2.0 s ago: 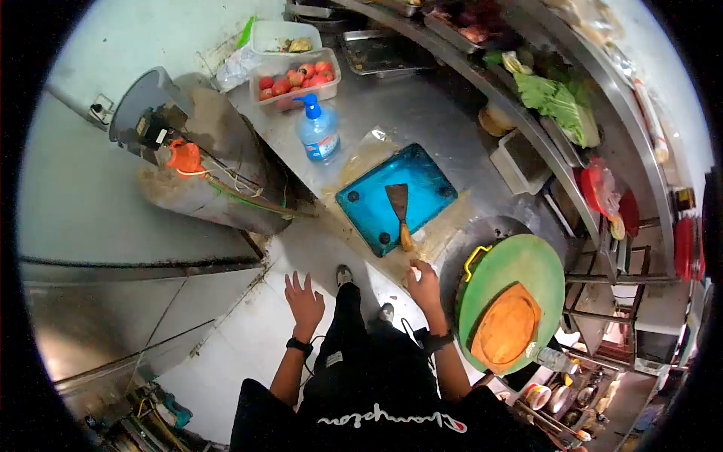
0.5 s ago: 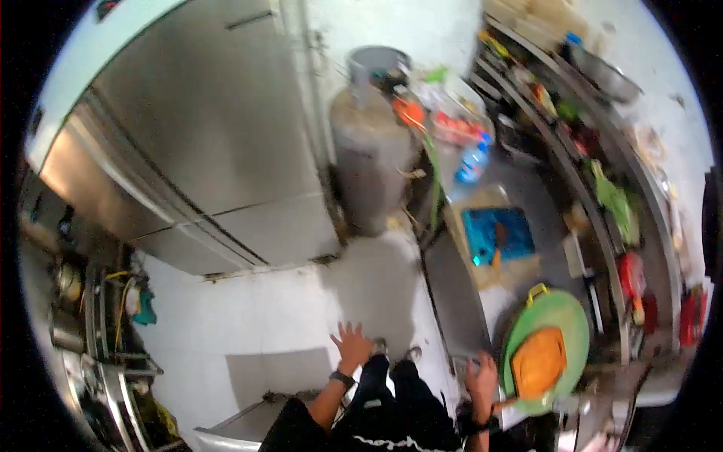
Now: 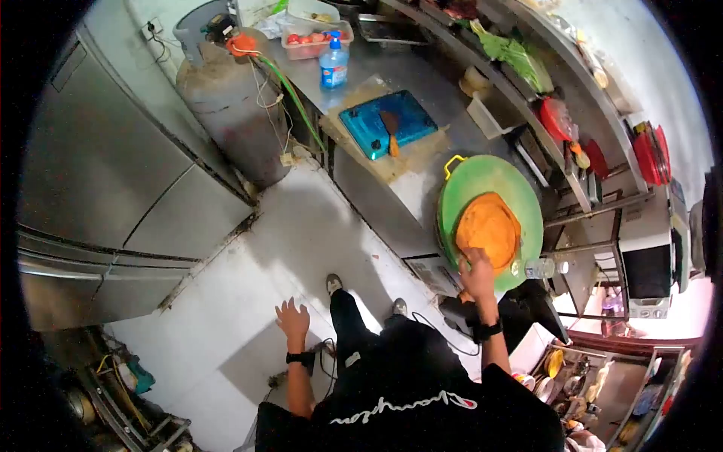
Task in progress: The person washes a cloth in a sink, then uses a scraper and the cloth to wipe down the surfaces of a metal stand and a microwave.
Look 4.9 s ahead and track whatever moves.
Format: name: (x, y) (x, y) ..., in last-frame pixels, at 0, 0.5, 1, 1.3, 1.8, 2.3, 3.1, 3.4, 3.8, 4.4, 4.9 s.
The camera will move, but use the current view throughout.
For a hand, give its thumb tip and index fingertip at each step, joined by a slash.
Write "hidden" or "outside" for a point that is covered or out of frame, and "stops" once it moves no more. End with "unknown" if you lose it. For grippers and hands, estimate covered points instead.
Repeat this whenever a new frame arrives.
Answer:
left hand: (303, 307)/(291, 299) (376, 333)/(363, 328) (416, 335)/(404, 328) (419, 340)/(408, 332) (421, 355)/(408, 347) (438, 369)/(426, 364) (456, 361)/(447, 354) (477, 356)/(470, 349) (561, 342)/(567, 333) (557, 334)/(559, 324) (561, 396)/(564, 391)
right hand: (462, 260)/(467, 252) (497, 270)/(502, 258) (505, 299)/(505, 292) (515, 308)/(521, 297) (512, 319)/(516, 311) (519, 329)/(519, 322) (533, 363)/(531, 362) (541, 370)/(538, 369) (551, 389)/(548, 389) (525, 430)/(521, 430) (528, 448)/(525, 448)

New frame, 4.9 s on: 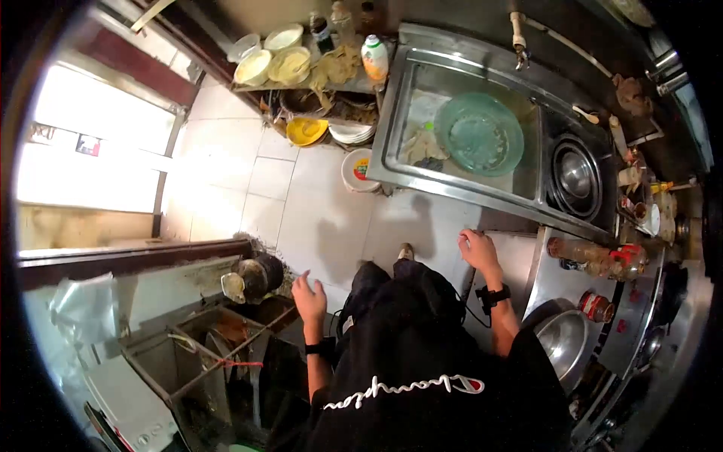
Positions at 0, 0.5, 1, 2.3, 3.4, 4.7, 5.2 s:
beige dishcloth: (423, 144) (423, 144) (430, 146) (480, 118) (489, 104) stops
left hand: (317, 282)/(307, 272) (382, 187)/(380, 178) (434, 160)/(432, 155) (485, 114)/(483, 116) (488, 91)/(499, 99) (494, 97)/(487, 93) (493, 113)/(490, 103)
right hand: (460, 239)/(462, 236) (496, 195)/(499, 191) (521, 60)/(531, 70) (493, 133)/(488, 137) (488, 106)/(487, 107) (510, 97)/(498, 94) (497, 99)/(489, 105)

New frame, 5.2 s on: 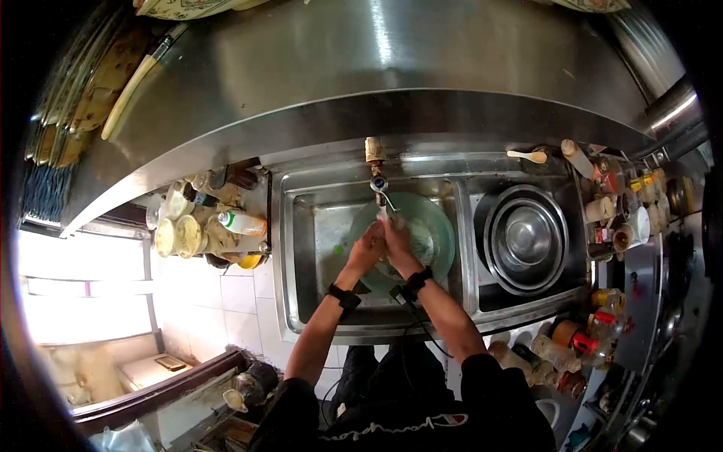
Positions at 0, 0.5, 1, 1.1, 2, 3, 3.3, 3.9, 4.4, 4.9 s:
beige dishcloth: (383, 221) (381, 233) (388, 233) (389, 234) (376, 230) (378, 228) (379, 221) (384, 227) (385, 238) (381, 234)
left hand: (383, 240)/(381, 223) (378, 236)/(373, 222) (386, 217)/(389, 223) (387, 218)/(390, 224) (375, 237)/(376, 231) (375, 209)/(372, 192) (364, 204)/(361, 197) (367, 196)/(361, 200) (384, 206)/(373, 205) (377, 206)/(371, 206)
right hand: (387, 216)/(381, 223) (391, 211)/(387, 220) (395, 225)/(394, 221) (397, 227)/(396, 227) (388, 211)/(379, 225) (380, 225)/(382, 216) (388, 215)/(388, 210) (393, 199)/(396, 192) (384, 214)/(388, 208) (384, 239)/(391, 232)

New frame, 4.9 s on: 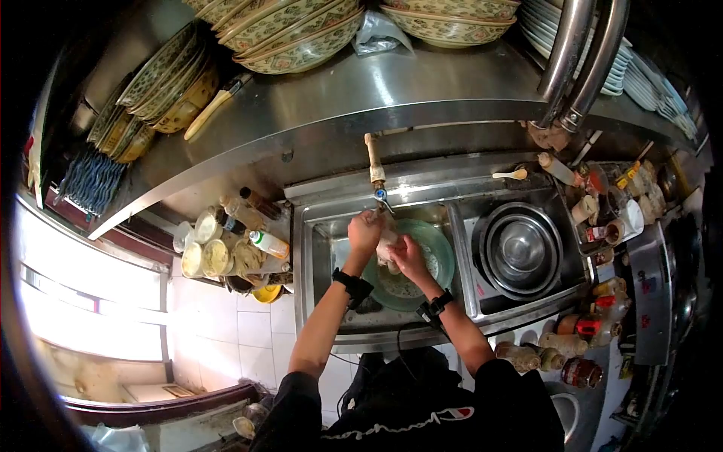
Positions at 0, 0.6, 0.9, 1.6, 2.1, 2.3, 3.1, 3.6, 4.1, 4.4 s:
beige dishcloth: (386, 241) (387, 227) (387, 221) (396, 242) (391, 231) (390, 229) (397, 253) (393, 251) (397, 258) (415, 271)
left hand: (381, 216)/(377, 219) (386, 218)/(376, 207) (392, 219)/(381, 207) (385, 221)/(381, 213) (387, 222)/(380, 210) (385, 222)/(377, 210) (389, 243)/(396, 246) (398, 245)/(395, 260) (389, 261)/(397, 263) (378, 285)/(375, 281)
right hand: (389, 246)/(394, 240) (393, 206)/(393, 205) (392, 207)/(390, 209) (418, 232)/(405, 241) (406, 211)/(390, 219) (403, 208)/(390, 216) (401, 243)/(394, 253) (400, 247)/(401, 241) (392, 261)/(399, 249) (410, 264)/(410, 272)

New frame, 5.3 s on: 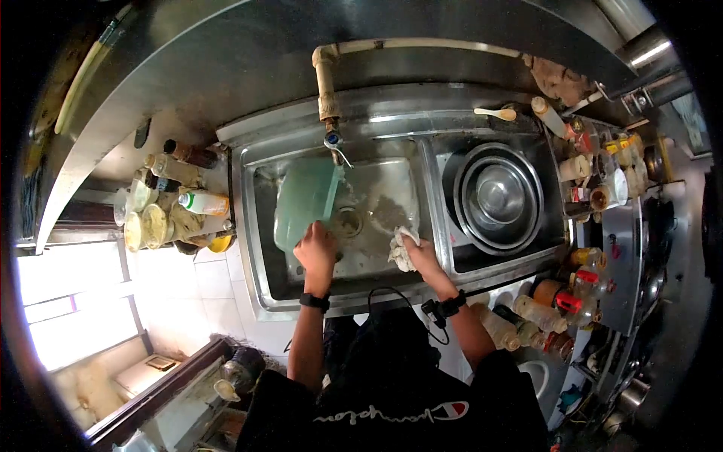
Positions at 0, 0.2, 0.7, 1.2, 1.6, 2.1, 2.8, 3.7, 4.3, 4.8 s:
beige dishcloth: (402, 249) (398, 252) (398, 256) (401, 260) (355, 228) (346, 179) (333, 171) (330, 171) (335, 190) (347, 170)
green plastic basin: (307, 203) (294, 206) (297, 215) (360, 211) stops
left hand: (323, 233)/(320, 230) (307, 242)/(302, 241) (287, 245)/(283, 237) (324, 247)/(325, 241) (345, 217)/(359, 216) (332, 168)/(338, 169) (320, 159)/(322, 151) (332, 170)/(326, 174) stops
right hand: (402, 235)/(396, 241) (398, 241)/(390, 246) (399, 243)/(392, 245) (405, 249)/(397, 250) (366, 232)/(365, 222) (358, 174)/(365, 166) (356, 166)/(360, 147) (349, 153)/(354, 150) (357, 156)/(364, 153) (367, 171)/(347, 176)

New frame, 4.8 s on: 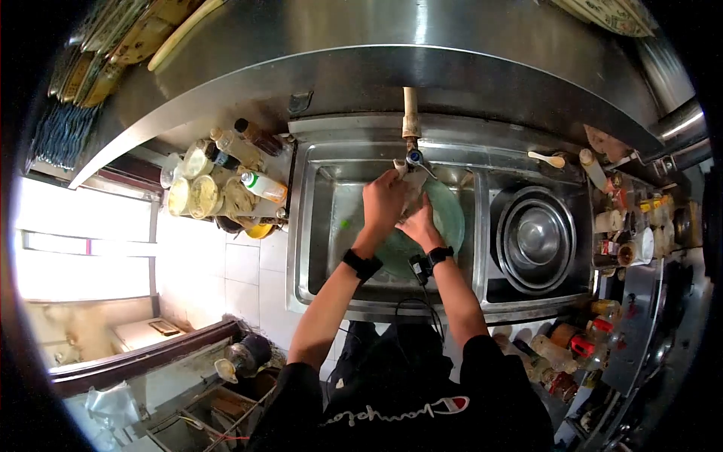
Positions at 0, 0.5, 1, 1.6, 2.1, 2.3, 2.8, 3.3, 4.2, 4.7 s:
beige dishcloth: (411, 186) (415, 184) (405, 177) (403, 201) (402, 206) (405, 207) (411, 196) (408, 223) (392, 224) (394, 215)
left hand: (402, 183)/(397, 182) (406, 182)/(400, 177) (400, 180)/(394, 164) (390, 190)/(391, 190) (387, 193)/(392, 189) (404, 193)/(417, 196) (404, 179)/(413, 181) (394, 190)/(401, 198) (384, 199)/(398, 205) (382, 196)/(392, 204)
right hand: (426, 191)/(405, 193) (447, 163)/(430, 155) (419, 161)/(404, 156) (406, 191)/(403, 191) (412, 187)/(402, 193) (408, 192)/(405, 192) (409, 185)/(422, 191) (422, 213)/(419, 210) (398, 198)/(386, 214) (411, 219)/(425, 208)

